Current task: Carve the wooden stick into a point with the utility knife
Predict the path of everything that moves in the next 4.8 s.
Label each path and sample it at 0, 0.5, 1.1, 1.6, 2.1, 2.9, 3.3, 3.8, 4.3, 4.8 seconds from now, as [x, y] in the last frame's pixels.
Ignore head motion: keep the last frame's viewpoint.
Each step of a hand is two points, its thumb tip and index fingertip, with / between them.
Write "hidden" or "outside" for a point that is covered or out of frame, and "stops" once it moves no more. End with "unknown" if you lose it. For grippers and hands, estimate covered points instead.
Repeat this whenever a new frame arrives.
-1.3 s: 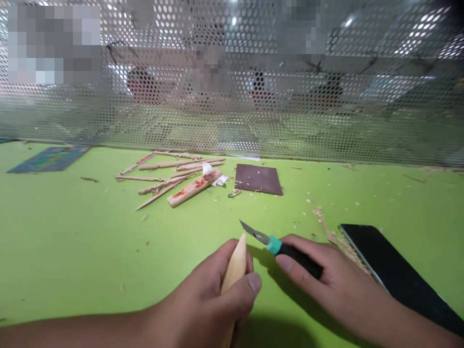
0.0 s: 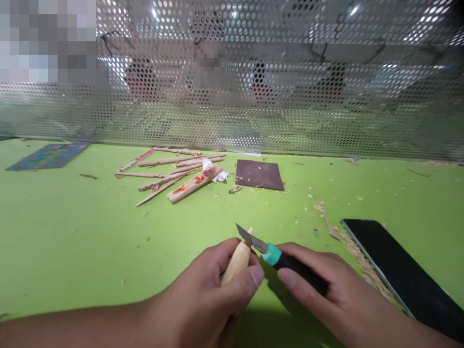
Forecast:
pale tapered wooden stick: [235, 268] [232, 270] [237, 276] [238, 272] [234, 267] [235, 266] [236, 272] [237, 266] [242, 256] [235, 271]
black and teal utility knife: [278, 258] [278, 271] [278, 277] [278, 273] [286, 247] [284, 246] [278, 267] [284, 242] [287, 248] [286, 264]
left hand: [279, 274]/[256, 282] [271, 262]/[267, 285] [277, 276]/[262, 298] [273, 267]/[262, 291] [277, 272]/[270, 280] [273, 261]/[265, 286] [280, 275]/[286, 282] [275, 260]/[263, 285] [269, 256]/[258, 281] [274, 271]/[260, 276]
right hand: [271, 272]/[262, 276] [274, 282]/[267, 290] [270, 289]/[264, 289] [275, 288]/[260, 275] [284, 256]/[270, 248] [285, 257]/[270, 237] [276, 281]/[275, 283] [286, 258]/[273, 235] [284, 258]/[271, 240] [285, 278]/[267, 258]

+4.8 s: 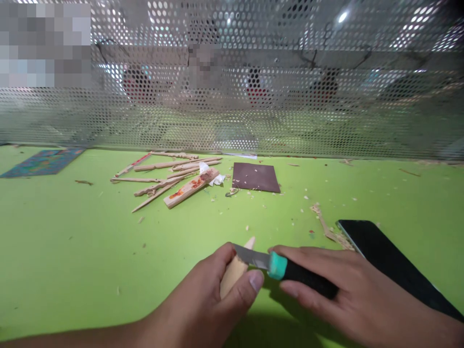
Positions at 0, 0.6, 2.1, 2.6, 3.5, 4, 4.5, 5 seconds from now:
pale tapered wooden stick: [232, 276] [232, 273] [241, 267] [250, 286] [254, 296] [235, 263] [233, 274] [232, 284]
black and teal utility knife: [283, 268] [279, 266] [284, 237] [282, 236] [282, 237] [296, 236] [305, 266] [296, 276]
left hand: [270, 276]/[257, 280] [272, 268]/[260, 280] [266, 259]/[262, 282] [291, 311]/[261, 278] [301, 311]/[257, 288] [269, 253]/[270, 264] unknown
right hand: [282, 282]/[264, 262] [278, 282]/[262, 252] [276, 244]/[274, 258] [273, 245]/[273, 258] [274, 243]/[275, 261] [286, 244]/[271, 246] [300, 282]/[274, 246] [288, 302]/[267, 260]

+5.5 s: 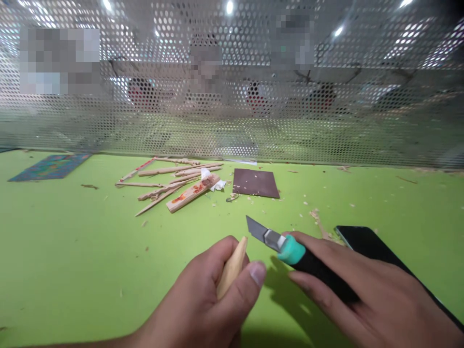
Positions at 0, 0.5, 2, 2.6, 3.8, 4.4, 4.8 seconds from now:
pale tapered wooden stick: [230, 275] [230, 281] [233, 284] [232, 288] [234, 280] stops
black and teal utility knife: [298, 255] [290, 278] [277, 250] [277, 281] [277, 263] [280, 252] [278, 253]
left hand: [279, 263]/[261, 279] [291, 275]/[266, 296] [284, 302]/[248, 302] [283, 297]/[251, 306] [280, 284]/[248, 312] [281, 286]/[247, 308] [281, 285]/[248, 307]
right hand: [298, 270]/[281, 244] [291, 303]/[270, 260] [271, 264]/[271, 275] [275, 300]/[259, 276] [278, 280]/[264, 252] [273, 258]/[276, 273] [270, 262]/[278, 276]

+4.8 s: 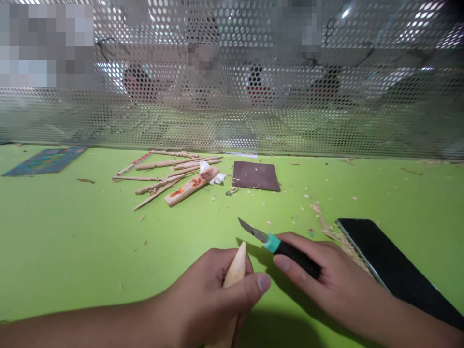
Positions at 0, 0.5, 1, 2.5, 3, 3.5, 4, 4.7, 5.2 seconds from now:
black and teal utility knife: [278, 246] [279, 248] [280, 253] [277, 250] [277, 268] [276, 257] [276, 269] [275, 260] [274, 264]
left hand: [282, 280]/[247, 300] [280, 281]/[248, 296] [283, 289]/[253, 298] [281, 291]/[249, 298] [283, 293]/[257, 297] [274, 275]/[247, 298] [284, 293]/[257, 303] [275, 268]/[246, 293] [283, 276]/[252, 298]
right hand: [270, 256]/[277, 269] [271, 256]/[278, 270] [274, 263]/[271, 270] [269, 263]/[274, 275] [273, 283]/[268, 284] [277, 270]/[263, 248] [274, 283]/[263, 273] [275, 274]/[260, 249] [274, 277]/[257, 254]

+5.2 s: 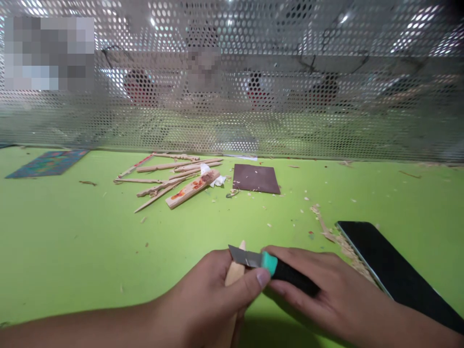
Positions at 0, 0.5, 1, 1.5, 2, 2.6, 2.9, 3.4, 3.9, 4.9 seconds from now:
black and teal utility knife: [275, 266] [276, 271] [276, 264] [276, 270] [276, 264] [275, 262] [275, 270] [277, 252] [276, 270] [276, 272]
left hand: [283, 278]/[253, 300] [282, 281]/[249, 305] [277, 270]/[248, 297] [281, 281]/[255, 297] [279, 273]/[252, 296] [279, 278]/[257, 292] [281, 283]/[255, 301] [276, 266]/[250, 293] [284, 285]/[257, 307] [281, 282]/[254, 299]
right hand: [275, 280]/[258, 257] [275, 287]/[258, 266] [275, 273]/[262, 252] [275, 285]/[258, 261] [275, 278]/[262, 253] [275, 276]/[261, 252] [275, 285]/[259, 258] [278, 265]/[265, 242] [275, 285]/[258, 256] [275, 287]/[257, 259]

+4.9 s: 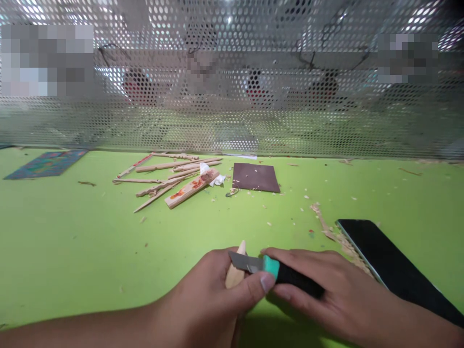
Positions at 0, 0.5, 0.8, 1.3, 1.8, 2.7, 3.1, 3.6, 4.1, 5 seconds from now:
black and teal utility knife: [276, 271] [278, 260] [277, 263] [279, 259] [277, 274] [276, 263] [276, 269] [276, 262] [275, 265] [279, 252]
left hand: [282, 281]/[255, 298] [277, 273]/[250, 296] [278, 281]/[261, 294] [277, 272]/[254, 297] [285, 293]/[263, 301] [283, 291]/[267, 296] [284, 284]/[254, 302] [279, 275]/[258, 294] [282, 275]/[251, 301] [281, 274]/[258, 296]
right hand: [275, 286]/[257, 258] [278, 272]/[263, 247] [278, 275]/[261, 253] [282, 275]/[265, 248] [276, 293]/[259, 267] [277, 276]/[262, 254] [273, 282]/[260, 258] [274, 274]/[261, 254] [274, 279]/[262, 253] [280, 267]/[267, 247]

